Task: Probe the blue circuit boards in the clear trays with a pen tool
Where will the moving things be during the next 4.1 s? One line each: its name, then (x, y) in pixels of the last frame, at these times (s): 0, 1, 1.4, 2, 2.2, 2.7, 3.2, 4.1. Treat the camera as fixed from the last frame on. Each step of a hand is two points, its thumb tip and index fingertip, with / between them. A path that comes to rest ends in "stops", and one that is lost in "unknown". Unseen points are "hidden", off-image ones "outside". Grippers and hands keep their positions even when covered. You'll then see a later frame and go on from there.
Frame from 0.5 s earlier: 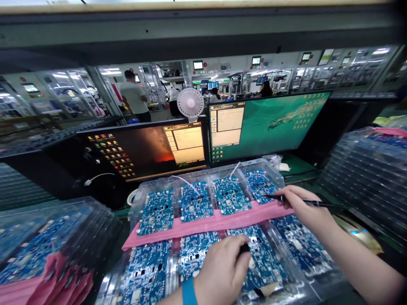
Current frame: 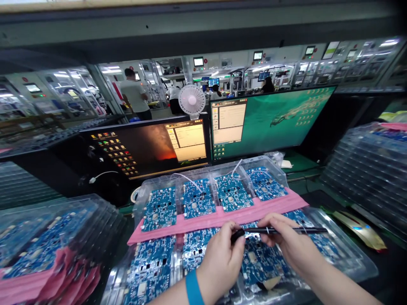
black pen tool: (283, 230) (277, 243) (262, 235) (261, 235) (261, 234) (260, 236) (259, 233) (263, 235)
black pen cap: (237, 235) (244, 250) (240, 242) (239, 243) (239, 242) (240, 243) (238, 239) (241, 241)
thin white cable: (237, 167) (237, 167) (237, 167) (245, 169) (245, 169) (245, 170) (283, 181) (285, 187)
left hand: (240, 238)/(241, 232) (251, 257)/(254, 251) (244, 247)/(245, 242) (245, 247)/(245, 243) (244, 247)/(245, 243) (244, 248)/(245, 246) (245, 243)/(246, 240) (246, 245)/(246, 242)
right hand: (269, 219)/(261, 229) (272, 229)/(256, 208) (271, 182)/(270, 181) (271, 180)/(275, 186) (271, 180)/(275, 186) (276, 181)/(281, 187) (314, 222)/(321, 232) (310, 224)/(315, 233)

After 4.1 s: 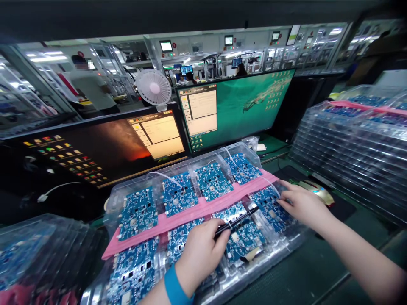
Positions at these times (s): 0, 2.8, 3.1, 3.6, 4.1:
black pen tool: (240, 219) (243, 240) (220, 195) (191, 197) (207, 197)
black pen cap: (221, 229) (225, 241) (212, 220) stops
thin white cable: (256, 170) (249, 175) stops
left hand: (226, 231)/(226, 228) (238, 257)/(223, 246) (214, 225)/(212, 223) stops

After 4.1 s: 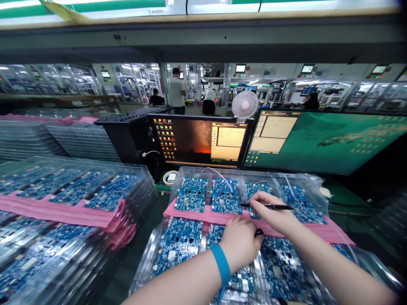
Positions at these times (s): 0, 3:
black pen tool: (267, 207) (313, 304)
thin white cable: (223, 177) (237, 191)
left hand: (262, 237)/(257, 235) (240, 217)/(235, 225)
right hand: (252, 202)/(252, 208) (310, 300)/(288, 280)

